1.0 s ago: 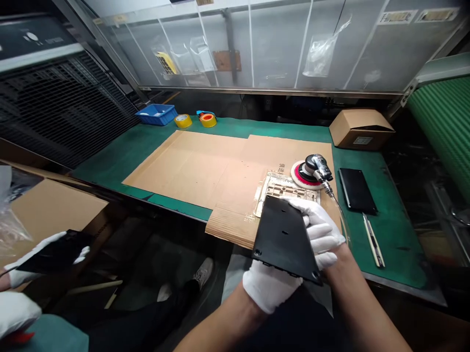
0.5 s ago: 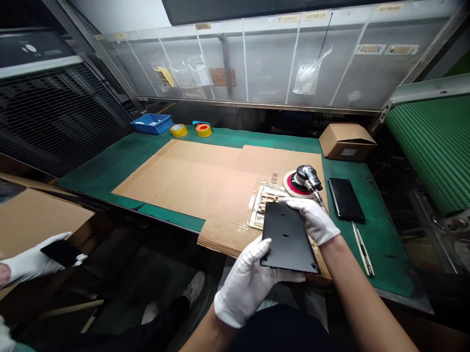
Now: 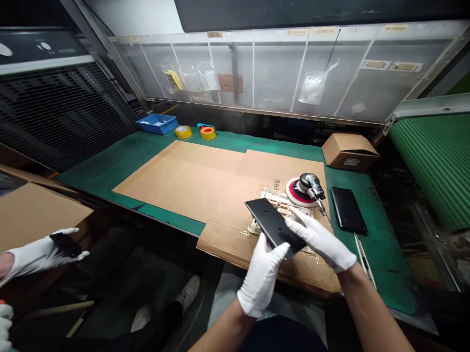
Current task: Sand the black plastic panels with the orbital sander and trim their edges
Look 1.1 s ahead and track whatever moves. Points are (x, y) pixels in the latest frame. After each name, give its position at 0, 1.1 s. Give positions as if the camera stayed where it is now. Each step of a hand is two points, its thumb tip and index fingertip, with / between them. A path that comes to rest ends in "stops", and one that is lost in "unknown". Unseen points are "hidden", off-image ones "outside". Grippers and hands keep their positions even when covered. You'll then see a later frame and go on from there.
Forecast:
black plastic panel: (275, 226) (278, 211)
left hand: (291, 242)/(282, 219) (274, 243)/(278, 236)
right hand: (286, 221)/(279, 207) (278, 230)/(280, 204)

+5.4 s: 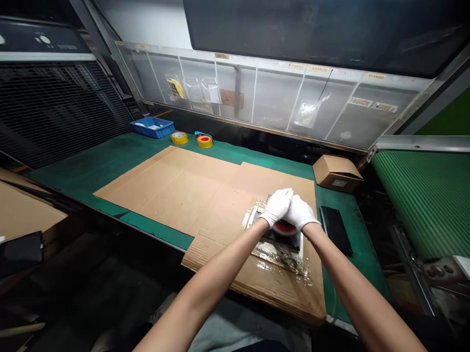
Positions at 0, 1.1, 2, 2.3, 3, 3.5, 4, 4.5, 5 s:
orbital sander with red pad: (285, 222) (274, 223) (282, 231) (268, 227) (268, 221) (279, 237) (286, 221) (280, 218) (276, 215)
left hand: (286, 195)/(291, 195) (218, 218)/(221, 213) stops

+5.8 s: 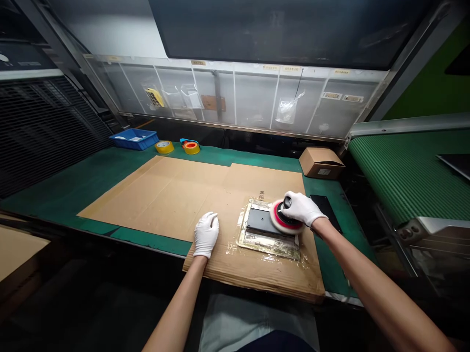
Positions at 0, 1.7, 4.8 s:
orbital sander with red pad: (286, 214) (280, 234) (290, 217)
left hand: (215, 220)/(218, 217) (298, 223)/(304, 219) (293, 186)/(298, 194)
right hand: (284, 211)/(286, 206) (294, 238)/(287, 231) (279, 207)/(279, 200)

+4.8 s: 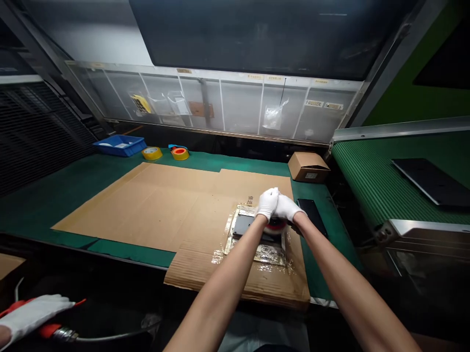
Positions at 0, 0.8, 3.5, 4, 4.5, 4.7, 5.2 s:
black plastic panel: (250, 227) (250, 227) (268, 255) (245, 282) (243, 301) (243, 303) (241, 307)
orbital sander with red pad: (275, 222) (268, 231) (283, 208) stops
utility knife: (324, 256) (324, 256) (324, 256) (334, 258) (274, 277) (271, 273) (268, 286)
left hand: (278, 191)/(283, 199) (272, 212)/(278, 212) (265, 253)/(268, 243) (245, 278)/(249, 268) (243, 303)/(251, 283) (242, 310)/(252, 287) (240, 305)/(251, 282)
right hand: (265, 213)/(266, 205) (268, 233)/(269, 219) (293, 281)/(281, 267) (334, 266)/(333, 260) (282, 294)/(274, 269) (283, 293)/(275, 267) (283, 306)/(273, 279)

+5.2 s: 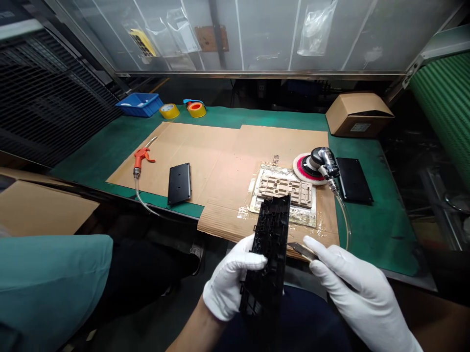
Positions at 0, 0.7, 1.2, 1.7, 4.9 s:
black plastic panel: (267, 262) (270, 242) (284, 200) (265, 187) hidden
orbital sander with red pad: (315, 166) (315, 166) (315, 166) (315, 166) (275, 191)
utility knife: (305, 252) (368, 219) (332, 233) stops
left hand: (268, 262)/(279, 242) (272, 245)/(273, 231) (284, 212)/(275, 187) (294, 201)/(295, 187) (273, 167)/(284, 162)
right hand: (317, 269)/(306, 241) (373, 230)/(374, 222) (283, 220)/(278, 186) unknown

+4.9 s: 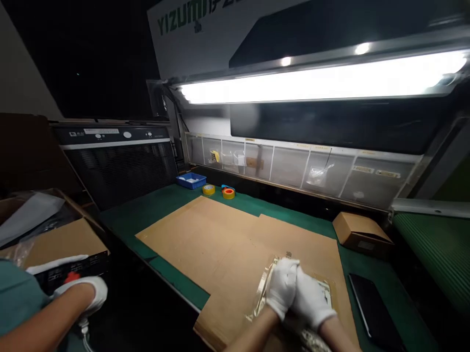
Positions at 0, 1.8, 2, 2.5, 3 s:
orbital sander with red pad: (294, 298) (296, 300) (287, 294) (298, 294) (307, 291)
left hand: (294, 267)/(304, 265) (293, 267)/(300, 263) (297, 271)/(304, 267) (316, 275)/(323, 273) (325, 274)/(331, 274)
right hand: (290, 288)/(287, 275) (292, 290)/(292, 273) (297, 296)/(294, 275) (316, 302)/(318, 280) (320, 299)/(322, 279)

